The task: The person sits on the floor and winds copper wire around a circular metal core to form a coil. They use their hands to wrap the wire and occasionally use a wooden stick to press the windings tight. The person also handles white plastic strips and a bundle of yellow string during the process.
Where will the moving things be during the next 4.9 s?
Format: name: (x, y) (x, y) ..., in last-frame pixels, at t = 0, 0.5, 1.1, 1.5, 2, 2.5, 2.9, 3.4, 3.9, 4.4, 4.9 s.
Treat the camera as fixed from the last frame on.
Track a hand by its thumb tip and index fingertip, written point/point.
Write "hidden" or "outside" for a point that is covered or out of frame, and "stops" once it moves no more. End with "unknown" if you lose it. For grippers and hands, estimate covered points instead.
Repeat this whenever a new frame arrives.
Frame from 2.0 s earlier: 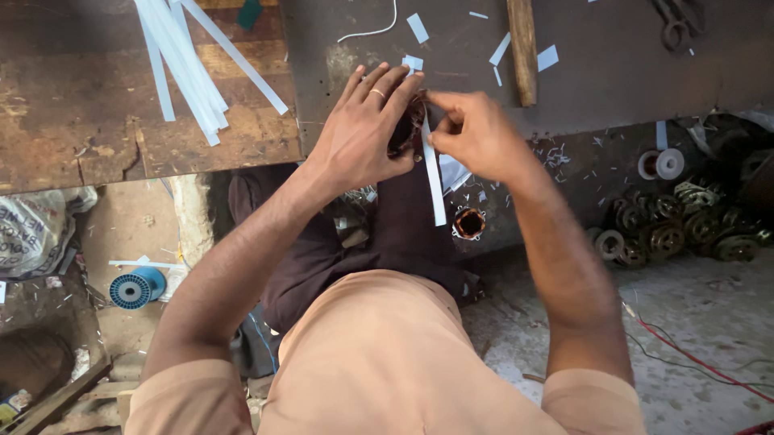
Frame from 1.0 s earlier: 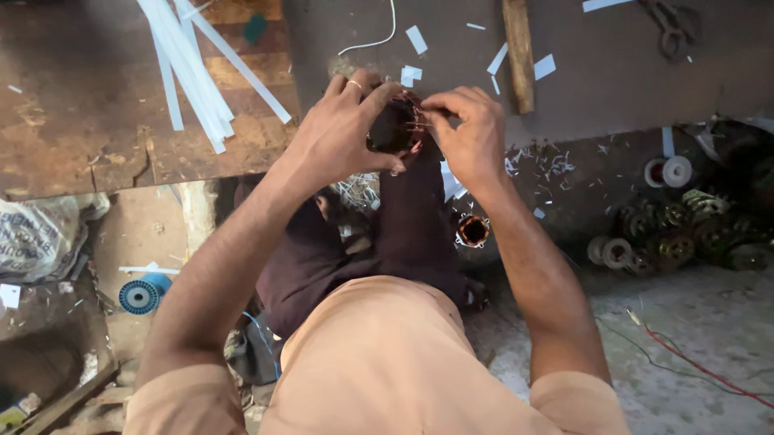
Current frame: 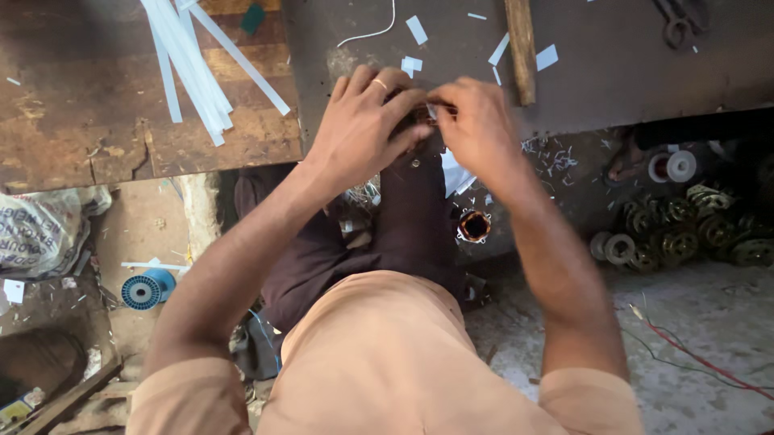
copper-wound stator core: (409, 118) (393, 120) (409, 123) (402, 125) (384, 128) (385, 129) (392, 133) (390, 131) (390, 130) (391, 126) (404, 118)
white plastic strip: (432, 112) (430, 149) (427, 152) (402, 164) (409, 150) (416, 137) (421, 126) (419, 132) (415, 134) hidden hidden
left hand: (424, 132)/(420, 93) (412, 118)/(407, 79) (414, 127)/(409, 119) (388, 174)/(424, 87) (392, 176)/(384, 91) (400, 184)/(380, 81) (402, 103)/(400, 97) (400, 129)/(400, 92) (391, 110)/(395, 103) (390, 90)/(395, 92) (404, 78)/(406, 86)
right hand: (437, 106)/(431, 93) (433, 127)/(421, 97) (433, 143)/(421, 100) (412, 152)/(426, 103) (422, 119)/(419, 107) (427, 135)/(420, 116) (427, 115)/(420, 105) (428, 128)/(416, 115) (424, 135)/(422, 119) (428, 145)/(420, 126) (422, 154)/(419, 139)

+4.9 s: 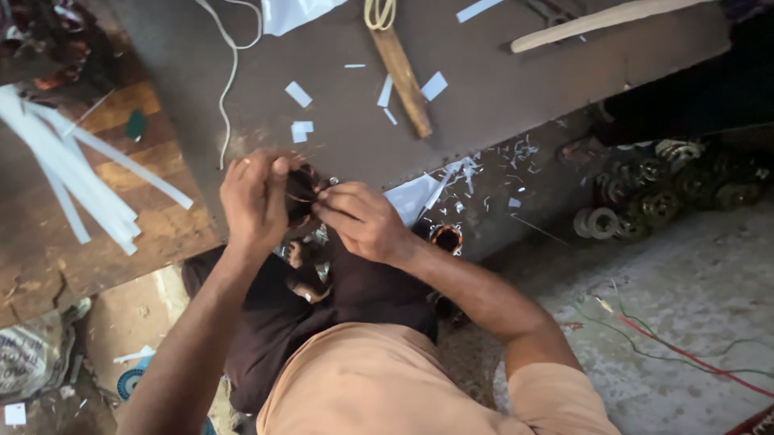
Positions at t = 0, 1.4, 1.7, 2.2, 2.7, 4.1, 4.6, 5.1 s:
copper-wound stator core: (296, 193) (259, 210) stops
left hand: (281, 159)/(290, 162) (199, 230)/(193, 220) (198, 242)/(191, 204) (118, 295)/(163, 274) (292, 259)/(315, 246) (323, 275)/(339, 277) (265, 232)/(311, 232) (336, 283)/(341, 282)
right hand: (330, 217)/(319, 207) (202, 224)/(217, 115) (198, 207)/(215, 127) (370, 210)/(358, 198) (345, 225)/(348, 217) (355, 274)/(346, 264) (318, 302)/(317, 300) (312, 278)/(308, 267)

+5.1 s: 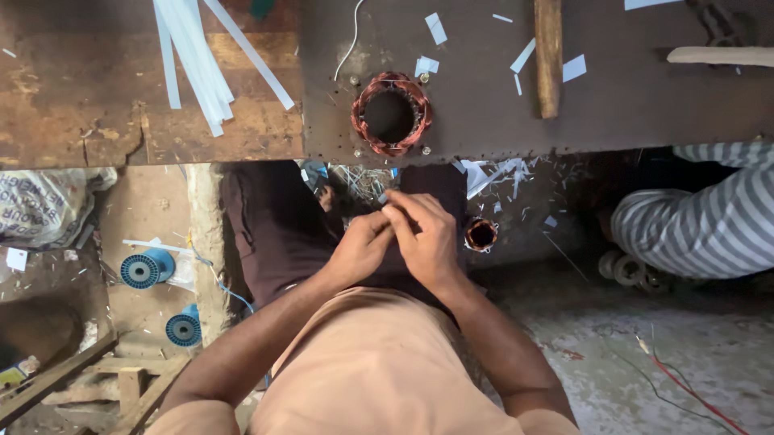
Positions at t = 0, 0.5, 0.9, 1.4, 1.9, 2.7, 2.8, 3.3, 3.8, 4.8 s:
left hand: (401, 224)/(403, 226) (392, 196)/(400, 188) (388, 200)/(396, 184) (375, 215)/(400, 189) (377, 182)/(377, 170) (372, 173)/(397, 178) (355, 172)/(382, 168) (393, 216)/(396, 224) (373, 188)/(391, 193) (374, 193)/(380, 187)
right hand: (392, 208)/(392, 195) (445, 229)/(447, 227) (398, 224)/(401, 218) (414, 219)/(414, 211) (439, 167)/(443, 142) (409, 149)/(411, 140) (430, 187)/(426, 182) (377, 210)/(374, 189) (381, 230)/(386, 222) (415, 168)/(418, 169)

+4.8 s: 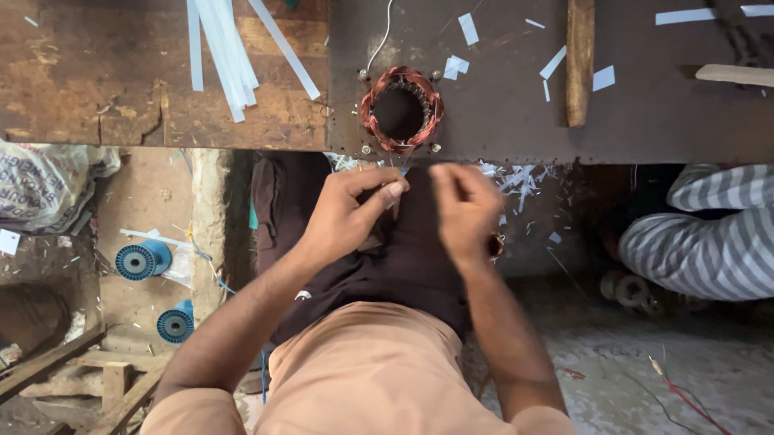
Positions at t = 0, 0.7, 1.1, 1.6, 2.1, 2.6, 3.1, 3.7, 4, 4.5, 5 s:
left hand: (397, 190)/(403, 183) (371, 207)/(398, 186) (379, 195)/(397, 186) (380, 203)/(364, 161) (374, 174)/(398, 176) (394, 218)/(403, 226) (396, 200)/(404, 182) (381, 204)/(393, 186) (389, 198)/(398, 181) (370, 208)/(399, 189) (353, 199)/(328, 152)
right hand: (437, 168)/(440, 169) (407, 214)/(409, 204) (448, 181)/(444, 174) (404, 196)/(403, 176) (438, 152)/(439, 144) (417, 202)/(406, 189) (404, 238)/(406, 231) (418, 215)/(419, 209) (394, 197)/(392, 195) (425, 191)/(420, 189) (408, 190)/(405, 173)

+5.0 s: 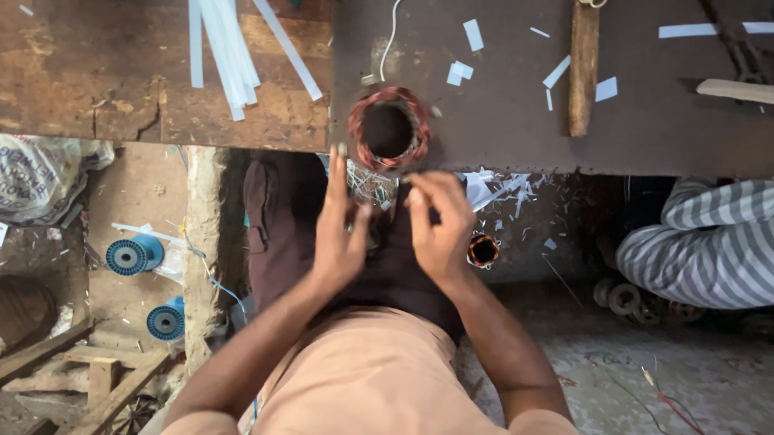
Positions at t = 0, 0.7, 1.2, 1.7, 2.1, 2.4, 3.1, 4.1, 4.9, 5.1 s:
left hand: (359, 200)/(338, 152) (366, 173)/(394, 172) (421, 227)/(419, 233) (372, 166)/(399, 176) (405, 232)/(410, 227) (387, 200)/(393, 182) (383, 200)/(394, 181) (374, 198)/(398, 187) (334, 177)/(338, 176) (324, 163)/(325, 151)
right hand: (415, 194)/(414, 176) (469, 187)/(461, 184) (406, 216)/(401, 204) (391, 239)/(389, 235) (389, 211)/(391, 198) (409, 229)/(412, 223) (435, 197)/(434, 198) (433, 207)/(421, 207) (402, 186)/(384, 195) (411, 188)/(391, 191)

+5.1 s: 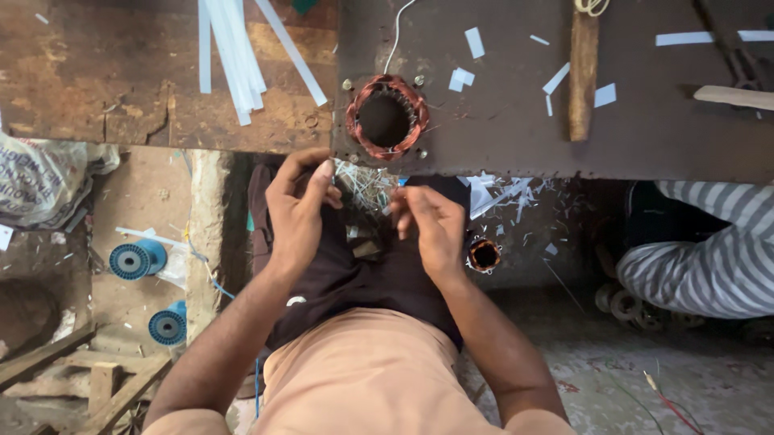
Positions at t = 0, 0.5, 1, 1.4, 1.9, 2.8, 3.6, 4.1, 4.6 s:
copper-wound stator core: (387, 117) (388, 113) (418, 128) (593, 138) (489, 132) (486, 128) (490, 128) (474, 141) (474, 140)
left hand: (328, 168)/(329, 156) (355, 181)/(342, 139) (362, 183)/(362, 150) (391, 121)/(395, 109) (367, 111)/(364, 105) (459, 107)/(473, 92) (463, 111)/(472, 97) (465, 116)/(461, 98) (480, 105)/(485, 97)
right hand: (416, 193)/(395, 196) (409, 158)/(397, 120) (434, 175)/(427, 154) (557, 194)/(585, 157) (489, 179)/(491, 153) (482, 182)/(479, 150) (486, 184)/(483, 146) (498, 188)/(519, 184) (440, 190)/(474, 145)

